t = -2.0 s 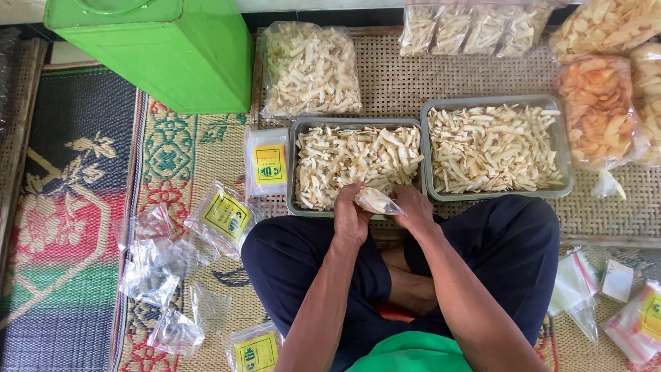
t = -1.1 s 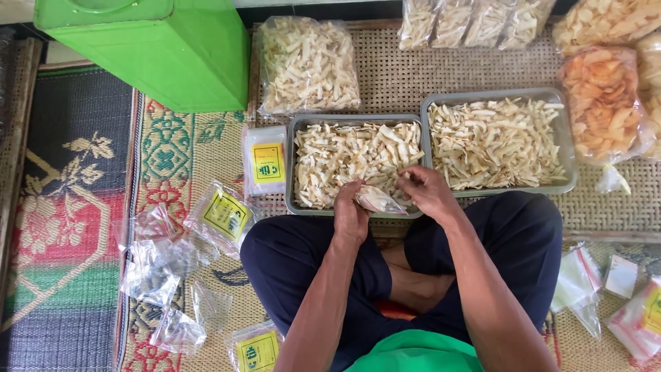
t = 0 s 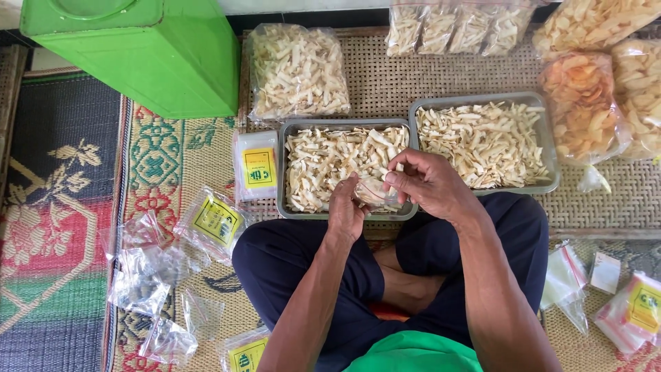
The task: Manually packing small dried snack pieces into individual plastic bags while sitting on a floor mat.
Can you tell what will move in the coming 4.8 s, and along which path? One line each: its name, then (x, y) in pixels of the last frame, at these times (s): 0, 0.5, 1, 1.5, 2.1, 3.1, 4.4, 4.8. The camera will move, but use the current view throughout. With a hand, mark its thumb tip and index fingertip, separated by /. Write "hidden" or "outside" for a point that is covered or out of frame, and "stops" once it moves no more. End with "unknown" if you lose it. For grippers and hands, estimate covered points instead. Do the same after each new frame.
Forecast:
small clear zip bag of snack pieces: (374, 192) (372, 164) (365, 157) (362, 163) (360, 162) (362, 179) (370, 199) (374, 198)
pale dried snack strip: (396, 180) (391, 149) hidden hidden hidden hidden hidden hidden
left hand: (356, 170)/(357, 182) (352, 141)/(352, 153) (351, 139)/(348, 152) (347, 147)/(346, 160) (340, 142)/(342, 155) (349, 155)/(348, 170) (355, 178)/(353, 184) (361, 179)/(354, 186)
right hand: (386, 176)/(388, 177) (384, 155)/(387, 154) (376, 148)/(379, 148) (371, 161)/(377, 161) (368, 150)/(378, 166) (380, 172)/(393, 190) (391, 201)/(392, 215) (388, 195)/(386, 198)

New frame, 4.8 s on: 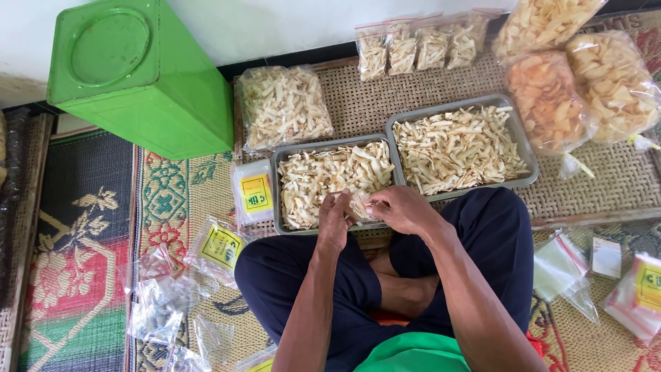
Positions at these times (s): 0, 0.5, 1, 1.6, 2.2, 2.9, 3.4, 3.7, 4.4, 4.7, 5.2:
small clear zip bag of snack pieces: (362, 206) (364, 206) (368, 197) (371, 177) (374, 165) (370, 167) (367, 168) (366, 171) (381, 154) (375, 148) (376, 159)
left hand: (348, 190)/(344, 198) (350, 188)/(347, 202) (347, 187)/(343, 192) (349, 177)/(351, 178) (352, 166)/(354, 163) (350, 168)/(353, 166) (347, 172)/(350, 172) (345, 181)/(347, 183) (388, 185)/(379, 165) (382, 179)/(380, 154) (389, 187)/(376, 163)
right hand: (371, 200)/(372, 204) (376, 206)/(370, 201) (386, 205)/(382, 196) (394, 170)/(387, 166) (396, 155)/(390, 155) (391, 158)/(378, 159) (382, 163)/(378, 154) (374, 159)/(377, 156) (386, 143)/(395, 137) (387, 165)/(376, 131) (383, 180)/(376, 137)

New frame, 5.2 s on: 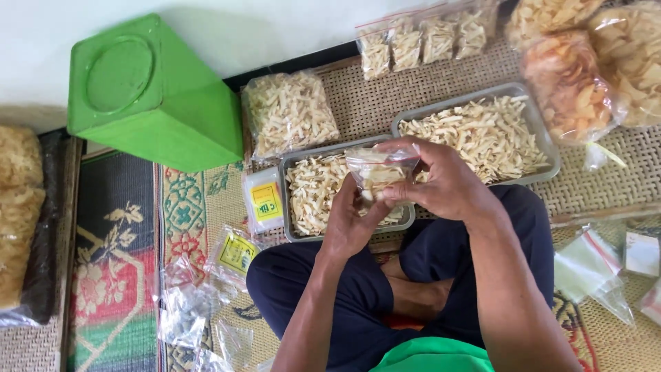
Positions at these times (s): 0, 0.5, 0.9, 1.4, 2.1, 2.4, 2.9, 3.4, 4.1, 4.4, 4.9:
small clear zip bag of snack pieces: (379, 174) (384, 178) (383, 195) (380, 198) (367, 207) (368, 208) (372, 213) (371, 211) (333, 196) (339, 197) (352, 203)
left hand: (393, 203)/(380, 177) (398, 205)/(389, 178) (374, 182)/(382, 185) (387, 203)/(364, 182) (385, 221)/(362, 191) (386, 224)/(367, 193) (385, 217)/(371, 200) (379, 219)/(370, 200) (347, 201)/(325, 184) (351, 203)/(330, 187) (362, 209)/(342, 187)
right hand: (387, 196)/(378, 151) (397, 200)/(393, 168) (399, 214)/(394, 189) (392, 189)/(392, 191) (375, 204)/(380, 209) (375, 204)/(378, 213) (374, 198)/(380, 212) (384, 196)/(384, 207) (387, 203)/(395, 180) (386, 202)/(392, 187) (393, 201)/(392, 198)

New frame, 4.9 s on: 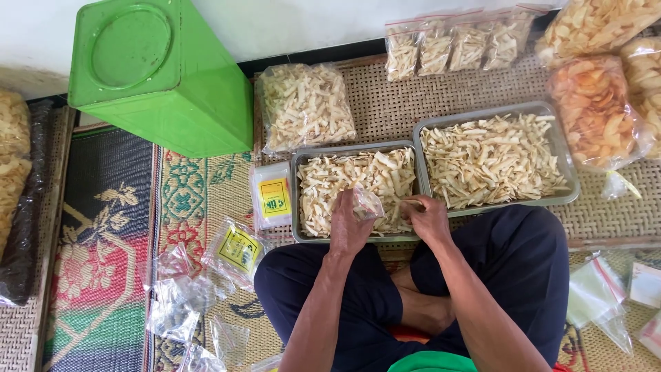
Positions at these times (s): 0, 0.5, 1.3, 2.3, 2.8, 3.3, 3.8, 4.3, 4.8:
pale dried snack strip: hidden (407, 189) (388, 206) hidden hidden hidden hidden hidden hidden
left hand: (376, 212)/(356, 187) (385, 213)/(365, 192) (382, 211)/(371, 195) (391, 223)/(376, 199) (387, 219)/(366, 188) (376, 218)/(356, 191) stops
right hand: (405, 205)/(404, 202) (399, 191)/(393, 191) (384, 211)/(380, 206) (379, 202)/(374, 207) (376, 204)/(373, 206) (399, 221)/(404, 220) (401, 219)/(407, 231) (408, 199)/(406, 197) (381, 199)/(376, 195)

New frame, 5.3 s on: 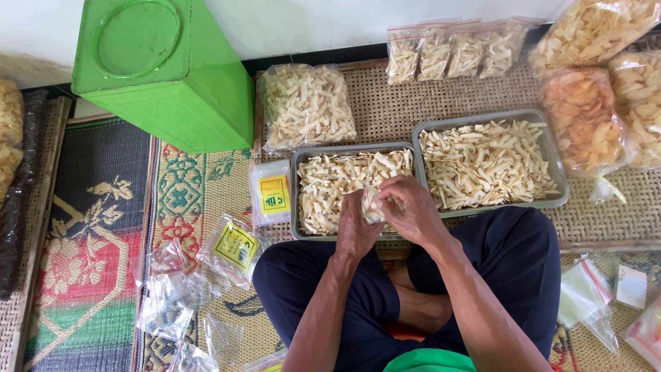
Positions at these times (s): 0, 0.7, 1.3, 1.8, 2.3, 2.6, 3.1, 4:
right hand: (381, 200)/(380, 202) (383, 203)/(384, 209) (382, 204)/(378, 205) (404, 218)/(406, 209) (401, 220)/(403, 225) (401, 221)/(403, 225) (401, 220)/(402, 227) (395, 209)/(388, 207)

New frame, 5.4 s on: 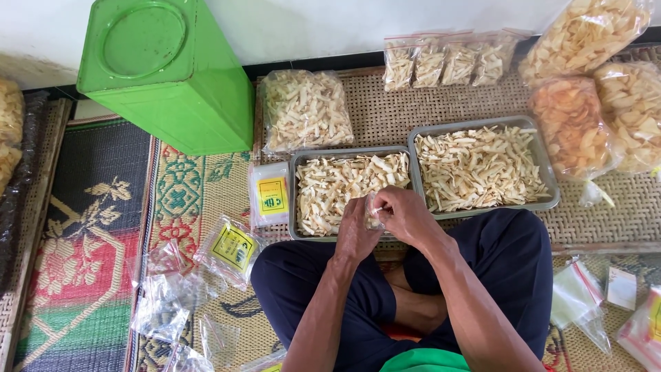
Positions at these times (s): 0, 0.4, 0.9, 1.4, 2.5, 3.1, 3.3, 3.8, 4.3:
small clear zip bag of snack pieces: (373, 212) (374, 211) (387, 212) (381, 216) (394, 214) (396, 217) (402, 218) (410, 210) (408, 206)
left hand: (384, 224)/(375, 196) (382, 223)/(371, 196) (396, 225)/(385, 204) (395, 236)/(383, 205) (372, 194)/(389, 201) (400, 217)/(393, 203) (411, 222)/(402, 205) (429, 222)/(397, 202) (413, 214)/(384, 202)
right hand: (378, 214)/(377, 213) (372, 218)/(377, 217) (396, 199)/(400, 201) (390, 204)/(389, 203) (402, 198)/(402, 200) (402, 198)/(405, 202) (410, 198)/(413, 203) (422, 190)/(421, 197) (408, 217)/(413, 187)

